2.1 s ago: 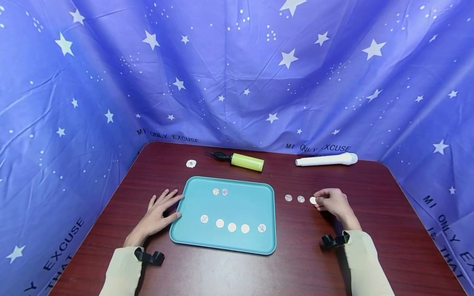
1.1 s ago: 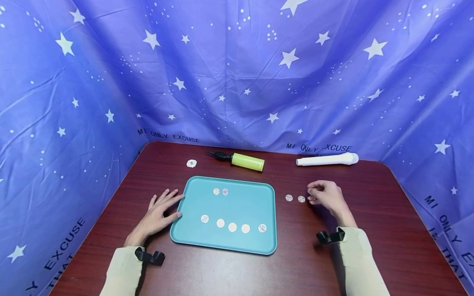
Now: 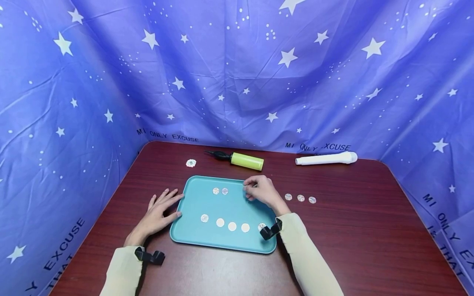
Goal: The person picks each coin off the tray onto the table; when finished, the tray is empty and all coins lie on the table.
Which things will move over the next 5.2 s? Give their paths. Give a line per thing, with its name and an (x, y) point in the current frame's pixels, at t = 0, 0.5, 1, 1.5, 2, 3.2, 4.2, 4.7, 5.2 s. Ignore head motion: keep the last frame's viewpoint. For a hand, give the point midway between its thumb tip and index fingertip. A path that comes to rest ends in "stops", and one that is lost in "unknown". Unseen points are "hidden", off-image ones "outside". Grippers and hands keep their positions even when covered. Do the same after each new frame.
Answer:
right hand: (247, 187) (232, 190) (227, 191) (226, 193) (227, 193) (226, 194) (228, 193) (231, 191) (232, 191)

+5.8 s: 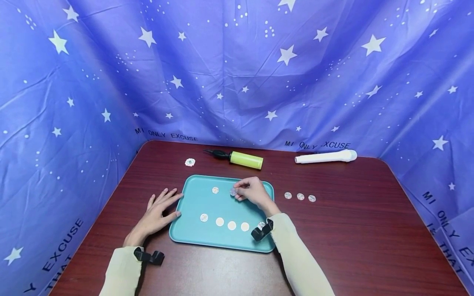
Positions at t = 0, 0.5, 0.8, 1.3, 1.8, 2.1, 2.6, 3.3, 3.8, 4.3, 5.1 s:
silver coin: (233, 192) (241, 193) (248, 194) (273, 193) (296, 193) (308, 195) (322, 198) stops
right hand: (236, 190) (244, 191) (253, 192) (279, 192) (301, 192) (314, 193) (329, 196) (331, 199) (332, 199) (332, 197) (300, 184)

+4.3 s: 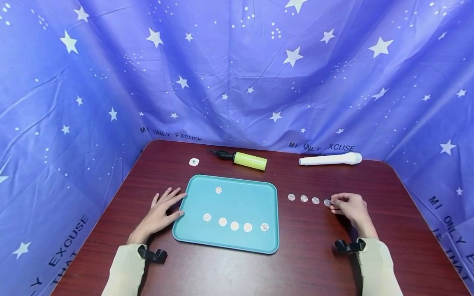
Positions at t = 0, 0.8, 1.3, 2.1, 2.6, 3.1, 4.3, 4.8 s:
right hand: (336, 200) (304, 185) (270, 184) (238, 187) (225, 189) stops

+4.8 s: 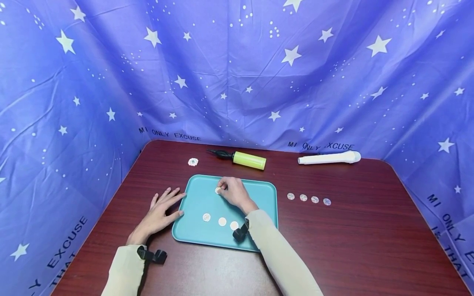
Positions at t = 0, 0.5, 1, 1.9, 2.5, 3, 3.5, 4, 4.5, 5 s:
silver coin: (218, 191) (221, 190) (224, 191) (241, 192) (256, 194) (271, 197) (283, 201) (288, 206) (291, 209) (292, 209)
right hand: (220, 190) (224, 189) (227, 189) (245, 190) (261, 193) (277, 196) (290, 200) (295, 206) (298, 208) (298, 209)

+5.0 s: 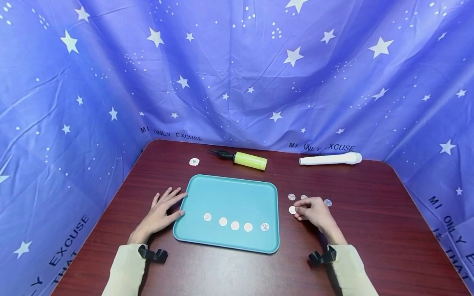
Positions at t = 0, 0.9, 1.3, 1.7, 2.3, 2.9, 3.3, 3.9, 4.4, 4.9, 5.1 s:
right hand: (299, 210) (300, 209) (300, 207) (296, 204) (279, 213) (272, 225) (271, 227) (267, 229) stops

